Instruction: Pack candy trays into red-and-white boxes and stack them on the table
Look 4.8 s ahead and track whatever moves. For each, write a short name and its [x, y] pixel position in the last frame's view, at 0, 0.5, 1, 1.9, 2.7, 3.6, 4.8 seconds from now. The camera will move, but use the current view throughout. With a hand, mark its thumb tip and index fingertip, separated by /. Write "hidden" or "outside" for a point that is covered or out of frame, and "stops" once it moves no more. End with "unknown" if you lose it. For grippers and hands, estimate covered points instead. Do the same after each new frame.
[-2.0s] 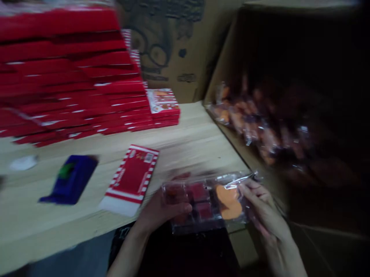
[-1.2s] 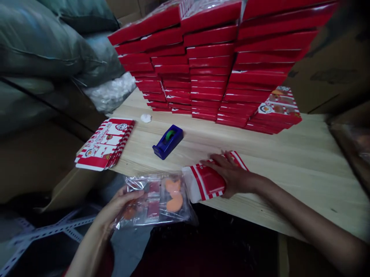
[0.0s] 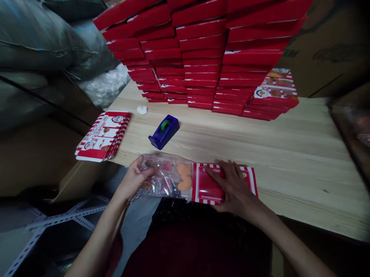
clear plastic-wrapped candy tray: [166, 178] [160, 171] [166, 178] [160, 181] [170, 172] [164, 173] [185, 170]
left hand: [163, 168]/[157, 159] [155, 165]/[146, 156] [161, 175]/[162, 161] [154, 170]/[159, 159] [164, 163]/[162, 155] [156, 166]/[152, 158] [174, 165]/[170, 154]

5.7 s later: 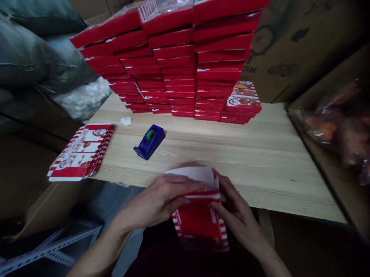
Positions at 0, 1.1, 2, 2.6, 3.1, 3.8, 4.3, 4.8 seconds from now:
red-and-white striped candy box: [198, 214] [205, 224] [207, 211] [205, 236] [204, 235] [205, 239] [205, 232] [208, 237]
left hand: [193, 194]/[211, 183] [196, 197]/[202, 192] [190, 183]/[195, 183] [191, 194]/[195, 187] [189, 186]/[185, 199] [193, 197]/[199, 191] [189, 192]/[194, 186] [193, 195]/[199, 190]
right hand: [209, 202]/[213, 172] [215, 204]/[211, 195] [227, 196]/[228, 183] [222, 198]/[220, 202] [223, 197]/[219, 200] [227, 199]/[215, 187] [228, 193]/[225, 193] [234, 194]/[223, 189]

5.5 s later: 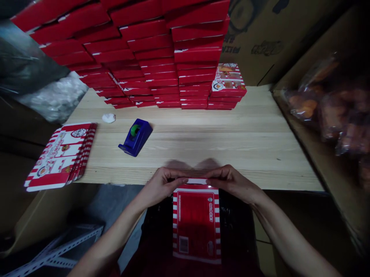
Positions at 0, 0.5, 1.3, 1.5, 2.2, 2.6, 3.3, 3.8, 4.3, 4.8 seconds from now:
red-and-white striped candy box: [197, 222] [196, 230] [196, 227] [195, 230] [191, 229] [190, 234] [200, 220] [205, 226] [195, 213] [198, 208]
left hand: [190, 180]/[196, 177] [195, 188]/[193, 191] unknown
right hand: [205, 182]/[197, 179] [205, 191]/[196, 186] [214, 194]/[202, 182] [214, 196]/[203, 184] [213, 194]/[204, 186] [213, 204]/[202, 189] [219, 201]/[213, 188] [214, 202]/[209, 190] [208, 191]/[202, 180] [218, 182]/[215, 174]

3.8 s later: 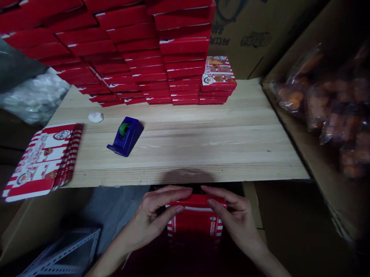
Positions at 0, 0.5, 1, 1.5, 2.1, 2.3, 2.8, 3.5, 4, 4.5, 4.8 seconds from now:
red-and-white striped candy box: [195, 225] [187, 213] [193, 203] [183, 203] [185, 153] [183, 153] [187, 149] [284, 46] [219, 59] [220, 64] [220, 64]
red-and-white striped candy box: [40, 160] [40, 160] [40, 160] [40, 160] [40, 160] [40, 160] [40, 160] [33, 163] [78, 155] [123, 148] [175, 172]
left hand: [182, 204]/[193, 192] [181, 186]/[187, 178] [118, 144]/[114, 146] [108, 144]/[111, 148] [118, 154]/[122, 150] [171, 149]/[153, 123] [186, 138]/[171, 124] [71, 140]/[42, 135] unknown
right hand: [207, 198]/[202, 187] [201, 188]/[195, 177] [211, 177]/[208, 170] [200, 179]/[197, 171] [211, 158]/[203, 147] [204, 161]/[190, 150] [204, 155]/[186, 139] [304, 78]/[314, 57] [227, 86]/[221, 75] [200, 147]/[191, 131] [192, 176]/[183, 161]

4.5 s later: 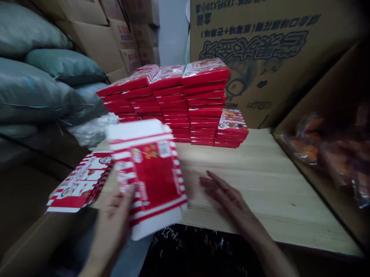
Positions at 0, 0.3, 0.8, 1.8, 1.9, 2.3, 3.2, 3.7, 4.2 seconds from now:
red-and-white striped candy box: [148, 177] [191, 211] [205, 236] [218, 234] [215, 228] [203, 223] [196, 235] [195, 235] [197, 241]
left hand: [148, 191]/[150, 183] [179, 196]/[173, 176] [199, 215]/[204, 217] [212, 244]/[216, 228] [206, 236]/[211, 227] [194, 228]/[198, 222] [181, 200]/[182, 195] [181, 197]/[177, 189] [184, 201]/[184, 200]
right hand: [216, 188]/[209, 172] [209, 216]/[200, 199] [207, 232]/[203, 218] [220, 218]/[216, 211] [217, 221]/[216, 212] [224, 227]/[217, 207] [215, 234]/[210, 216] [218, 244]/[216, 216] [216, 211]/[215, 205]

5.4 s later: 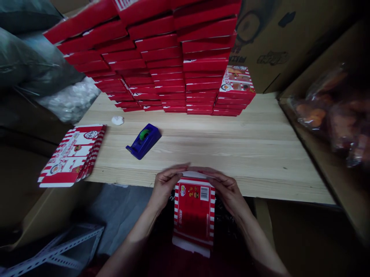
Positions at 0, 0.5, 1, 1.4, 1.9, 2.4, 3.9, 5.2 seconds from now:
red-and-white striped candy box: [194, 212] [196, 216] [195, 214] [196, 213] [195, 217] [196, 217] [194, 212] [192, 186]
left hand: [184, 174]/[186, 170] [185, 187]/[191, 181] [191, 179]/[198, 177] [190, 177]/[197, 178] [188, 184]/[201, 182] [183, 192]/[190, 179] [130, 147]/[130, 148] [186, 168]/[161, 144]
right hand: [209, 179]/[206, 174] [213, 189]/[207, 183] [205, 181]/[201, 177] [204, 181]/[201, 180] [206, 184]/[200, 181] [213, 193]/[204, 185] [207, 192]/[203, 186] [215, 188]/[206, 182]

